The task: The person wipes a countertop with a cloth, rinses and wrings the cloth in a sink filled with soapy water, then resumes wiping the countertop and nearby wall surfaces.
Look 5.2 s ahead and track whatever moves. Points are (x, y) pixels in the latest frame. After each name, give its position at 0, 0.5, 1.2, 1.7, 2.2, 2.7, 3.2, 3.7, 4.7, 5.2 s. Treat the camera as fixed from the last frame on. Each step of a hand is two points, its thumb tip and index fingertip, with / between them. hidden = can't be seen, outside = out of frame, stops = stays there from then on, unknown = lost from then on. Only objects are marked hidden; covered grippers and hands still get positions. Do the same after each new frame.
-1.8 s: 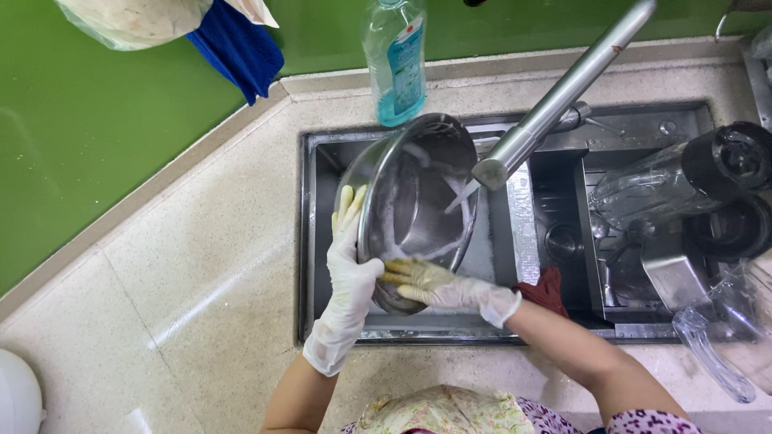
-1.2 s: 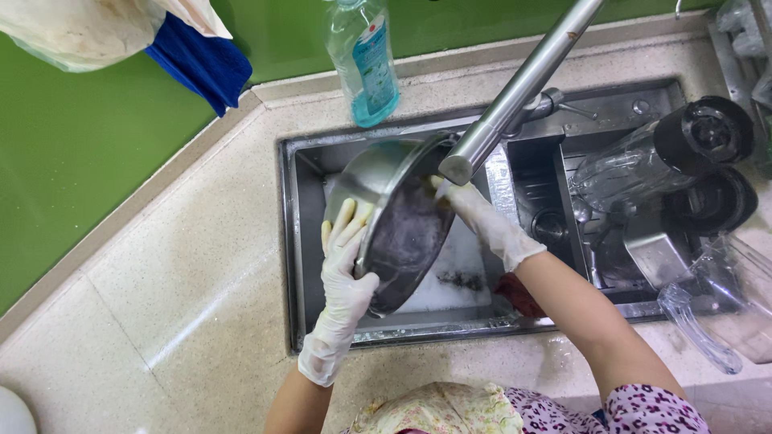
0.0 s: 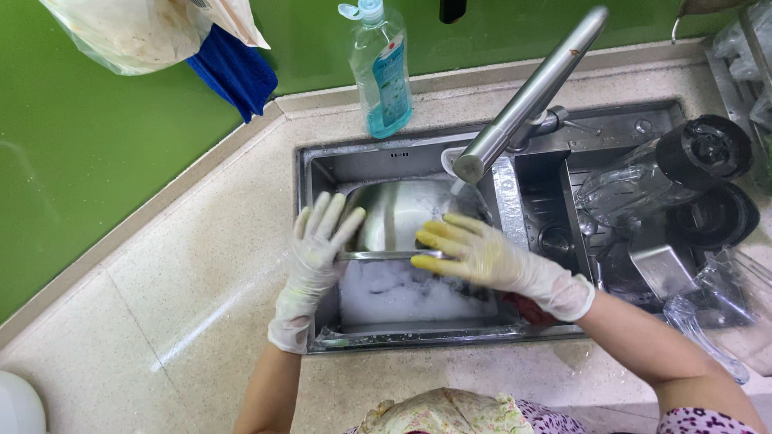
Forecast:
stainless steel bowl: (408, 221) (404, 222) (436, 259) (522, 265) (436, 234) (450, 191) (444, 252) (478, 225) (372, 215) (305, 214)
dark red cloth: (531, 310) (531, 310) (531, 310) (531, 310) (531, 310) (531, 310) (531, 310) (531, 310) (449, 234) (429, 227)
left hand: (341, 239)/(350, 205) (360, 261)/(359, 207) (367, 287)/(375, 284) (431, 300)/(443, 305) (348, 260)/(349, 246) (353, 225)/(348, 210) (337, 215)/(352, 219) (411, 246)/(411, 237) (335, 282)/(330, 292) (309, 280)/(300, 286)
right hand: (450, 257)/(416, 251) (393, 266)/(399, 224) (492, 198)/(492, 197) (562, 183)/(546, 166) (525, 237)/(524, 222) (529, 217)/(535, 199) (532, 220)/(524, 218) (532, 251)/(532, 210) (443, 206)/(448, 202) (433, 187)/(431, 195)

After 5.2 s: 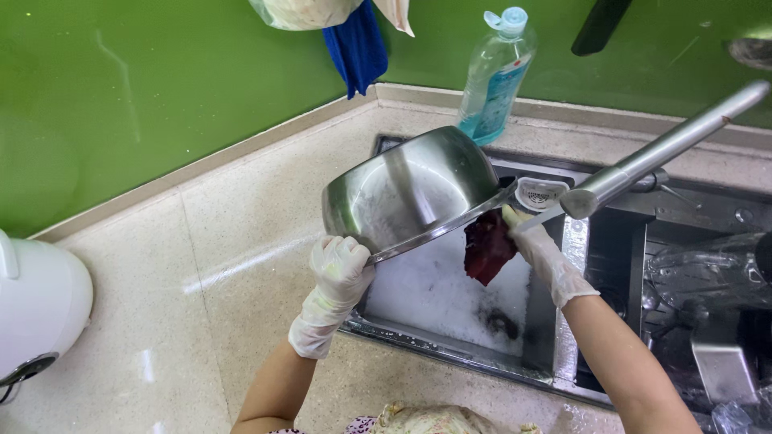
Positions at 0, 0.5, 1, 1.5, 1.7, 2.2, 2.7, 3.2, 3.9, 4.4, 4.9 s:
stainless steel bowl: (414, 195) (401, 186) (363, 181) (275, 183) (269, 189) (295, 186) stops
dark red cloth: (487, 246) (490, 243) (492, 245) (488, 241) (494, 238) (517, 218) (506, 240) (489, 229) (512, 263) (492, 235) hidden
left hand: (370, 259)/(363, 262) (359, 250)/(356, 255) (305, 231)/(300, 220) (265, 249)/(262, 254) (256, 253)/(261, 253) (402, 262)/(399, 253) (488, 214)/(506, 222) (499, 214)/(506, 209) (513, 241)/(514, 245) (485, 211)/(492, 218) (486, 212)/(494, 210)
right hand: (502, 209)/(496, 216) (490, 239)/(495, 236) (500, 216)/(497, 219) (485, 226)/(491, 222) (484, 224)/(489, 219) (501, 207)/(507, 203) (499, 221)/(499, 224) (524, 231)/(514, 225) (533, 222)/(531, 223) (519, 219)/(503, 219) (503, 225)/(508, 224)

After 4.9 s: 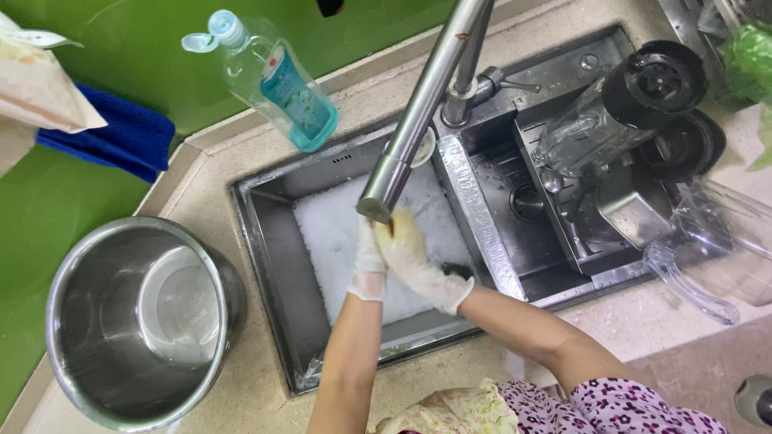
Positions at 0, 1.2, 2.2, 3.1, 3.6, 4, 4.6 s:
dark red cloth: hidden (388, 215) (397, 221) (396, 214) (395, 209) (406, 224) (408, 244)
left hand: (371, 197)/(380, 188) (368, 203)/(374, 199) (377, 205)/(401, 205) (410, 213)/(406, 208) (400, 190)/(413, 188) (416, 213)/(430, 218) (449, 251)/(440, 265)
right hand: (384, 209)/(391, 202) (394, 238)/(386, 197) (393, 191)/(392, 204) (382, 200)/(388, 189) (494, 112)/(514, 66) (433, 184)/(429, 165) (403, 232)/(381, 238)

